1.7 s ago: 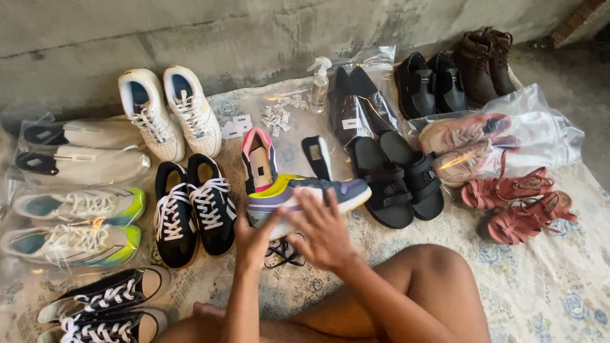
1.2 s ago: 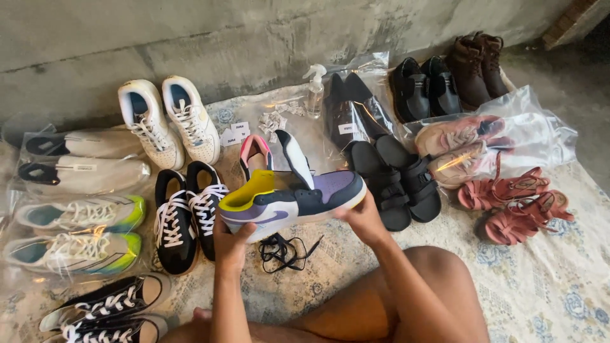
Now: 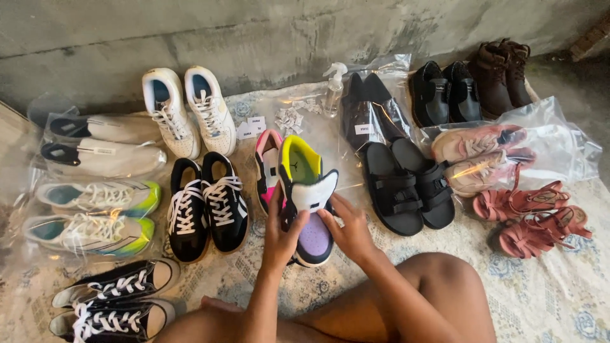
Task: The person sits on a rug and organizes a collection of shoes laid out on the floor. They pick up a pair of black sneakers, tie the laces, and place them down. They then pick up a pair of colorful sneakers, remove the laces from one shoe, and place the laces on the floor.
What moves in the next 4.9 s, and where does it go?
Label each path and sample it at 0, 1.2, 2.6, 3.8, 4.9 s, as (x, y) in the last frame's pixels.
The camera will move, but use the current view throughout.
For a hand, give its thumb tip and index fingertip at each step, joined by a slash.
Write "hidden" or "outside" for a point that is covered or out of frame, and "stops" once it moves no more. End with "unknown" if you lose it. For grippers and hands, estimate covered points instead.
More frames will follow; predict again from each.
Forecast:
purple sneaker with neon yellow collar: (307, 200) (308, 208) (333, 212) (297, 205) (305, 219)
left hand: (309, 212)/(280, 179) (298, 204)/(283, 185) (324, 234)/(310, 193) (301, 199)/(277, 192) (278, 212)/(284, 205)
right hand: (317, 212)/(321, 194) (318, 225)/(337, 183) (326, 207)/(339, 204) (295, 246)/(293, 209) (314, 237)/(319, 198)

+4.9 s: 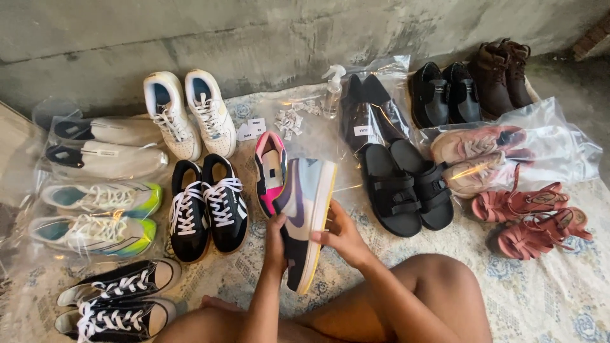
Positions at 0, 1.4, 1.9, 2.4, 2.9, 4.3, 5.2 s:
purple sneaker with neon yellow collar: (305, 221) (262, 207) (293, 211) (281, 224) (301, 208) (331, 206) (328, 220)
left hand: (278, 214)/(284, 207) (231, 225)/(234, 200) (300, 228)/(281, 197) (255, 210)/(240, 193) (322, 237)/(301, 201) (321, 243)/(310, 231) (330, 239)/(318, 226)
right hand: (313, 239)/(318, 200) (338, 220)/(326, 201) (320, 257)/(316, 230) (317, 275)/(307, 237) (322, 258)/(321, 229) (320, 232)/(350, 212) (321, 245)/(341, 210)

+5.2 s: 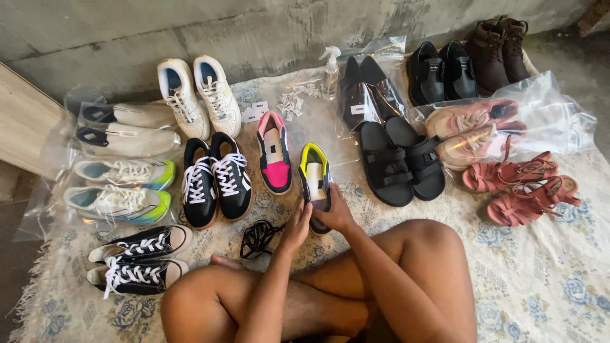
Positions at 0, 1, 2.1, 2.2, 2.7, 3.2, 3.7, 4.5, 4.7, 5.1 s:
purple sneaker with neon yellow collar: (315, 186) (308, 188) (302, 198) (302, 198) (300, 198) (295, 196) (295, 202) (296, 191) (298, 189) (296, 180)
left hand: (313, 197)/(306, 190) (328, 229)/(296, 195) (263, 222)/(263, 219) (269, 217)/(267, 215) (268, 223)/(272, 213) (289, 197)/(291, 200) (297, 196)/(279, 188) (290, 171)/(282, 155) (292, 174)/(294, 154) (295, 165)/(298, 148)
right hand: (311, 210)/(331, 180) (307, 201)/(326, 185) (310, 208)/(321, 190) (310, 208)/(321, 190) (309, 209)/(321, 190) (290, 197)/(316, 177) (306, 195)/(319, 182) (307, 172)/(307, 156) (315, 170)/(309, 157) (306, 167)/(301, 151)

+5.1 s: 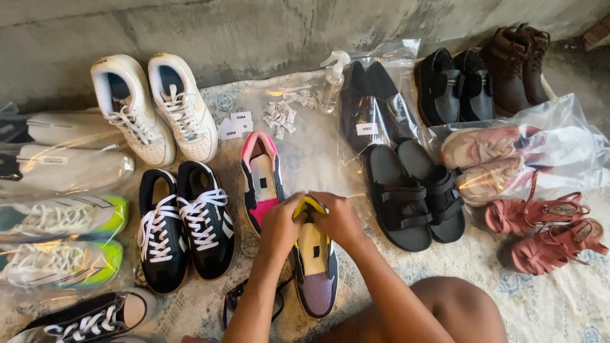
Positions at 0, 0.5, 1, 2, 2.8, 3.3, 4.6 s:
black shoelace: (252, 299) (252, 299) (252, 299) (278, 303) (282, 284) (284, 276) (293, 260)
left hand: (303, 215)/(306, 192) (299, 209)/(308, 195) (301, 217)/(303, 193) (277, 297)/(277, 284) (308, 288)/(306, 285) (308, 287)/(306, 281) (290, 278)/(298, 273)
right hand: (316, 217)/(309, 194) (319, 207)/(308, 197) (310, 222)/(308, 192) (327, 321)/(310, 299) (304, 272)/(298, 273) (311, 271)/(309, 252) (303, 274)/(295, 275)

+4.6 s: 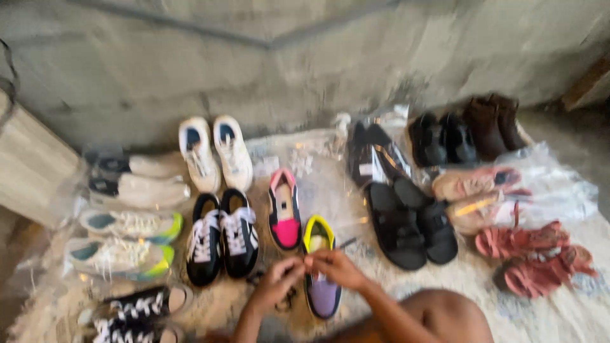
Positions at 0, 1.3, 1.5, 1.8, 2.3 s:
left hand: (301, 269)/(308, 268) (303, 268)/(306, 277) (299, 269)/(302, 277) (264, 258)/(267, 268) (270, 261)/(274, 268)
right hand: (311, 263)/(305, 267) (314, 272)/(311, 274) (322, 267)/(319, 270) (349, 245)/(346, 248) (343, 252)/(341, 240)

